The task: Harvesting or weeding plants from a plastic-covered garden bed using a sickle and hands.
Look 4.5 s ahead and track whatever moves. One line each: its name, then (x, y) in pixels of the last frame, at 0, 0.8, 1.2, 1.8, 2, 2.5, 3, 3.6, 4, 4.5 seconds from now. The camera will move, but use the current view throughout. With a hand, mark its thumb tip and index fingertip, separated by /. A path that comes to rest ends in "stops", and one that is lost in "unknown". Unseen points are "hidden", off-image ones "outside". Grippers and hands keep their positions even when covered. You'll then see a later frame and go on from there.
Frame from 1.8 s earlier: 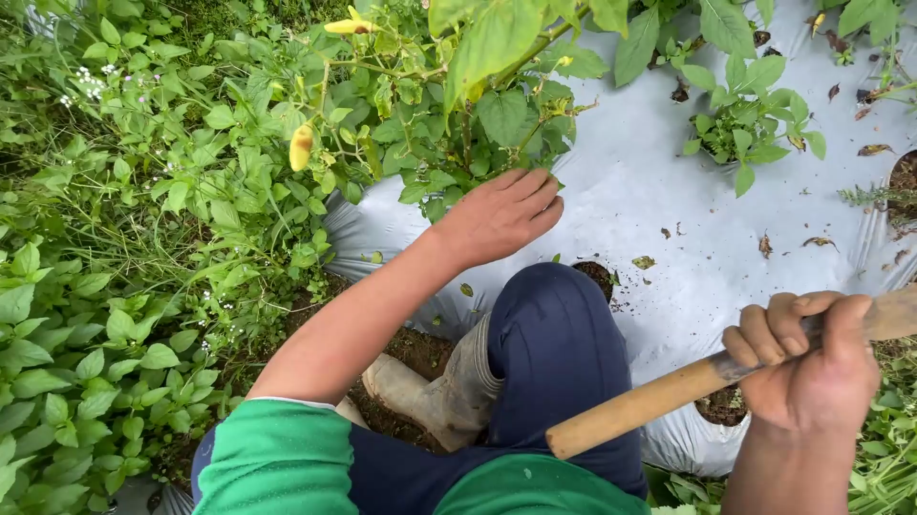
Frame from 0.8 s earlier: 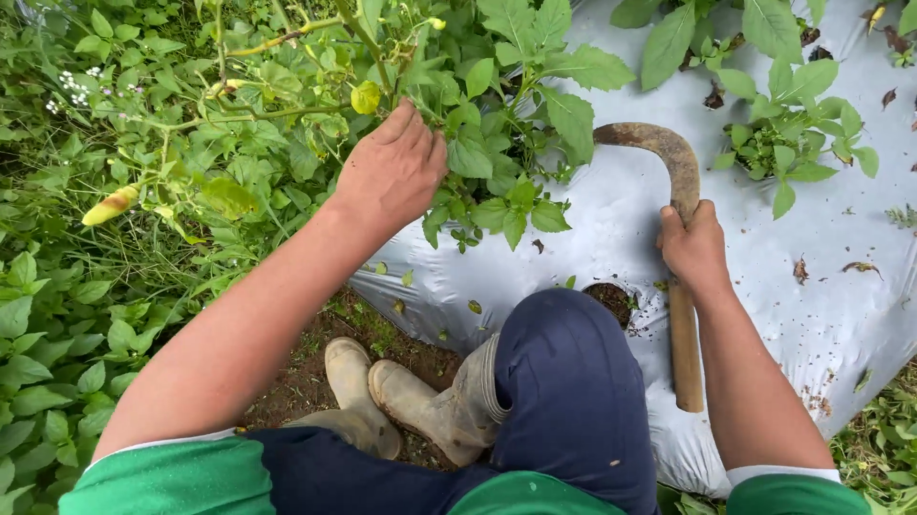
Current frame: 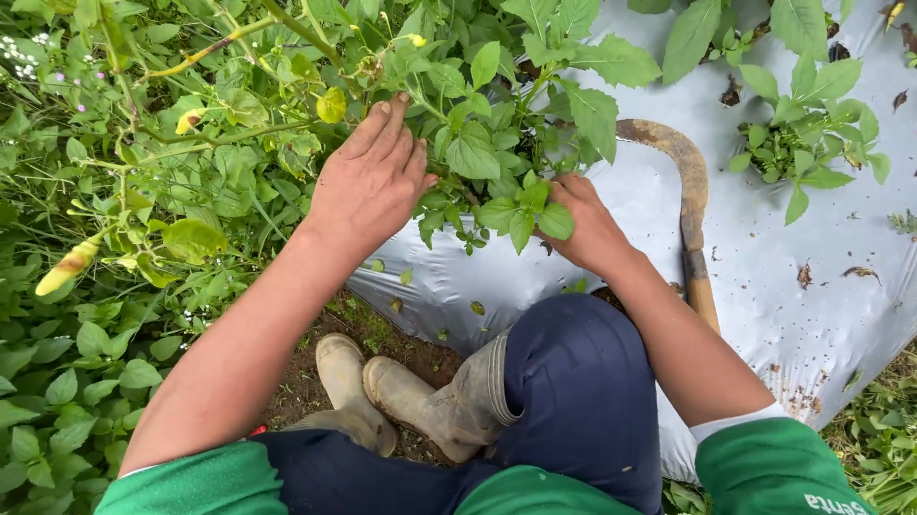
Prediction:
bunch of leafy green weeds: (491, 169) (496, 162) (495, 168) (471, 160) (475, 168) (492, 163) (497, 162) (445, 162) (440, 173) (458, 183)
left hand: (437, 179)/(417, 139) (428, 178)/(416, 139) (416, 161)/(407, 143) (408, 173)/(404, 126) (405, 184)/(399, 138) (385, 192)/(406, 163) (385, 191)/(400, 163) (392, 187)/(390, 162) (390, 198)/(384, 165) (403, 215)/(407, 183)
right hand: (531, 231)/(534, 194) (532, 185)/(519, 168) (526, 199)/(523, 185) (499, 200)/(501, 183) (506, 196)/(512, 191) (517, 194)/(526, 197) (499, 206)/(504, 195) (492, 213)/(468, 187) (481, 181)/(476, 193) (472, 196)/(467, 194)

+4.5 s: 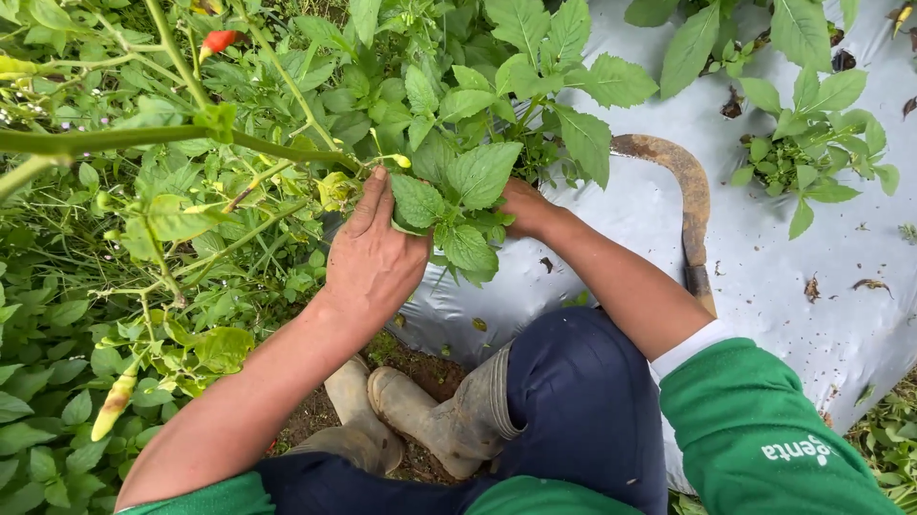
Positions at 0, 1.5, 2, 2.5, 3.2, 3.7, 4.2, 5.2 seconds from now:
bunch of leafy green weeds: (461, 200) (517, 182) (485, 252) (568, 171) (579, 170) (570, 197) (495, 142) (432, 162)
left hand: (407, 234)/(410, 202) (372, 243)/(391, 210) (370, 244)/(391, 210) (374, 238)/(391, 209) (375, 232)/(391, 208) (371, 230)/(390, 202) (371, 228)/(388, 199) (404, 218)/(401, 213)
right hand: (477, 208)/(472, 205) (484, 239)/(479, 197) (486, 221)/(485, 210) (503, 192)/(505, 209) (515, 181)/(518, 201) (514, 199)/(518, 216) (522, 259)/(526, 270) (480, 203)/(484, 208)

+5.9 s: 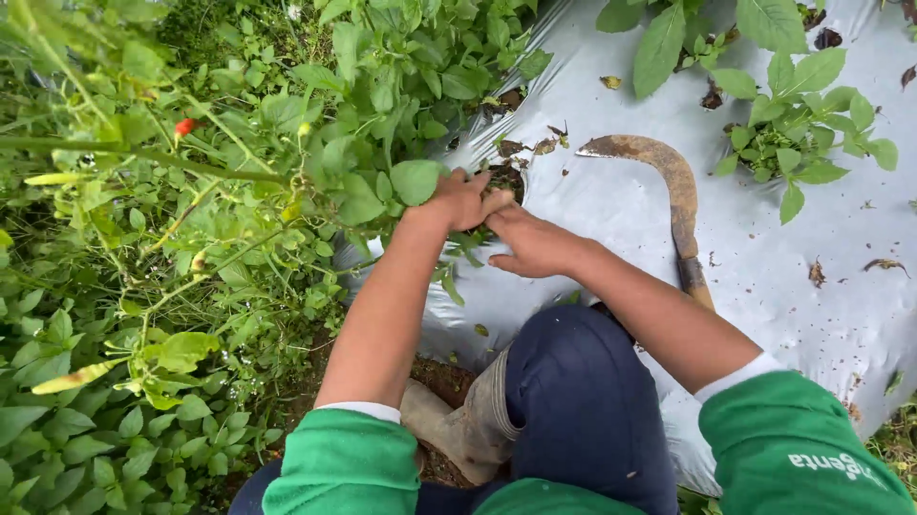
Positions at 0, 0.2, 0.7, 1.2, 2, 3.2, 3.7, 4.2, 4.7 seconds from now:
sickle with wooden handle: (688, 252) (688, 252) (684, 260) (615, 258) (592, 245) (625, 249) (620, 237) stops
bunch of leafy green weeds: (437, 193) (447, 199) (459, 201) stops
left hand: (512, 193)/(482, 176) (495, 246)/(477, 172) (479, 210)/(472, 191) (477, 213)/(470, 201) (473, 224)/(470, 211) (450, 214)/(453, 200) (446, 209)/(454, 198) stops
right hand: (489, 257)/(482, 225) (610, 237)/(615, 214) (675, 267)/(701, 250) (606, 252)/(611, 254) (583, 241)/(591, 248) (615, 253)/(626, 255) (620, 232)/(621, 236) (618, 224)/(607, 227) (618, 235)/(606, 231)

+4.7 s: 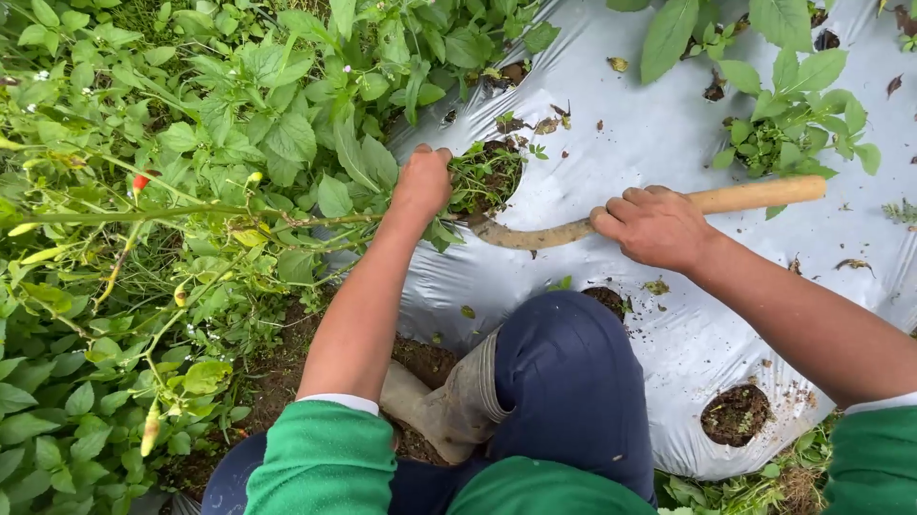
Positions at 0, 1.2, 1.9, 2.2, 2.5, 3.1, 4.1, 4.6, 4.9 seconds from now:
sickle with wooden handle: (623, 219) (610, 193) (625, 201) (620, 212) (612, 217) (641, 225) stops
left hand: (443, 179)/(445, 171) (450, 175)/(445, 169) (447, 160)/(445, 155) (444, 162)/(439, 153) (433, 163)/(432, 152) (437, 159)/(436, 148) (441, 188)/(441, 183) stops
right hand: (618, 221)/(606, 217) (588, 198)/(584, 193) (609, 206)/(604, 200) (614, 212)/(602, 211) (602, 218)/(591, 217) (636, 229)/(637, 227) (620, 211)/(619, 225) stops

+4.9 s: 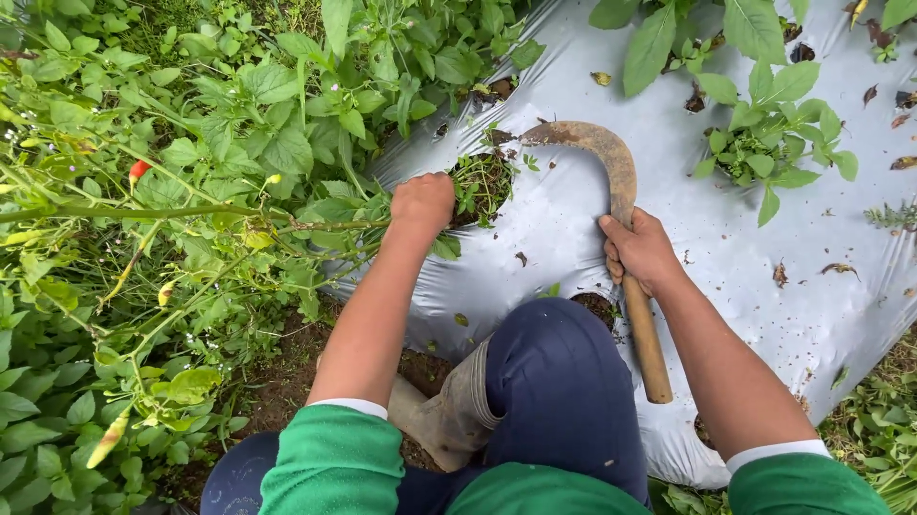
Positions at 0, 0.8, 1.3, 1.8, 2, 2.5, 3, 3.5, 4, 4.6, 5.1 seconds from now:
sickle with wooden handle: (623, 236) (623, 238) (625, 238) (624, 239) (626, 239) (625, 240) (629, 236) (623, 215) stops
bunch of leafy green weeds: (464, 190) (464, 189) (463, 191) (465, 192) (468, 183) (469, 152) (515, 161) (435, 140) (428, 140) stops
left hand: (436, 199)/(436, 199) (436, 197)/(435, 197) (434, 197)/(434, 199) (441, 199)/(441, 198) (452, 188)/(446, 186) (457, 154)/(448, 137) (496, 168)/(504, 146) (426, 142)/(417, 122) (415, 143)/(404, 126) stops
right hand: (604, 217)/(601, 228) (602, 218)/(602, 229) (602, 216)/(602, 230) (602, 215)/(603, 228) (603, 216)/(603, 230) (603, 216)/(601, 230) (604, 211)/(607, 220) (617, 192)/(636, 184) (486, 197)/(497, 164) (491, 183)/(489, 178) (481, 173)/(483, 145)

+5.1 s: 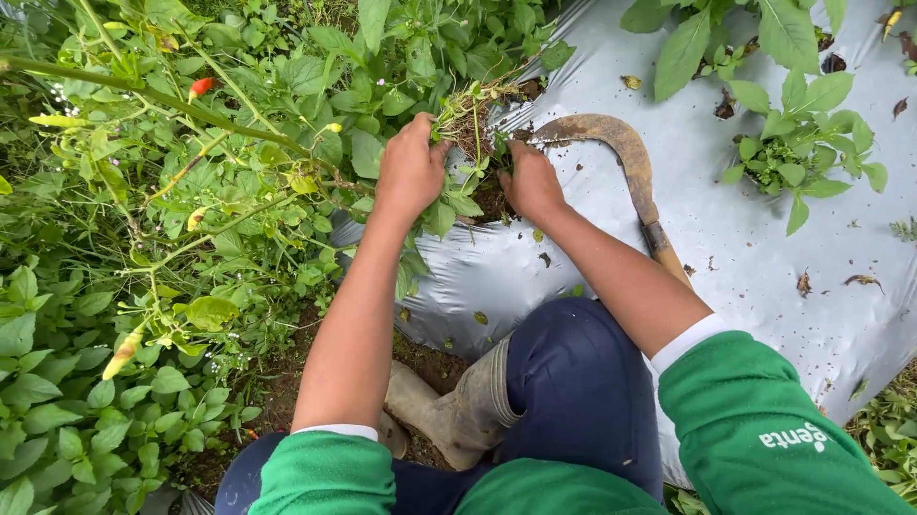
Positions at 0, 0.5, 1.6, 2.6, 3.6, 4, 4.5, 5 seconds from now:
bunch of leafy green weeds: (456, 140) (456, 142) (505, 136) (656, 263) (718, 374) (783, 445) (765, 472) (752, 477)
left hand: (445, 149)/(436, 133) (447, 149)/(436, 132) (495, 142)/(485, 118) (703, 281)/(694, 233) (778, 412)/(773, 412) (860, 480)/(888, 454) (813, 479)/(809, 448) outside/(778, 473)
right hand: (506, 174)/(509, 147) (488, 183)/(495, 153) (531, 159)/(528, 155) (685, 266)/(691, 237) (774, 472)/(845, 420) (875, 495)/(892, 447) (708, 501)/(837, 435) (712, 489)/(781, 434)

